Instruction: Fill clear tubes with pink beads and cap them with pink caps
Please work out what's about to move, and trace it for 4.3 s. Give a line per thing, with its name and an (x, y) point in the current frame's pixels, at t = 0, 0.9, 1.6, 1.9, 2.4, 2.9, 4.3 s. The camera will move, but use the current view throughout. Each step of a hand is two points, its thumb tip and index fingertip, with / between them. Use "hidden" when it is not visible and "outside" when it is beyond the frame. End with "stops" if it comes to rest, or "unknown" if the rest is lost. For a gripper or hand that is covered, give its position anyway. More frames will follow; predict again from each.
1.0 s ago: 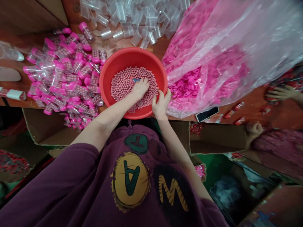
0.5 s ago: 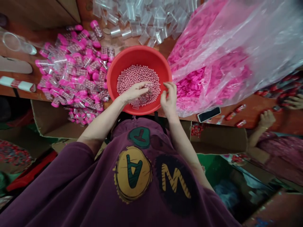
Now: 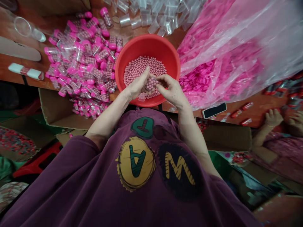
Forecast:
clear plastic tube for pink beads: (151, 84) (152, 90) (163, 82) (165, 80) (165, 81) (163, 82) (159, 86)
pink plastic cap: hidden hidden (191, 75) (174, 71) (172, 71) (168, 73) (166, 83)
left hand: (145, 60)/(160, 79) (156, 86)/(155, 87) (163, 79)/(167, 76) (169, 75)/(172, 74) (166, 71)/(171, 76) (167, 76)/(168, 78) (165, 84)/(165, 83)

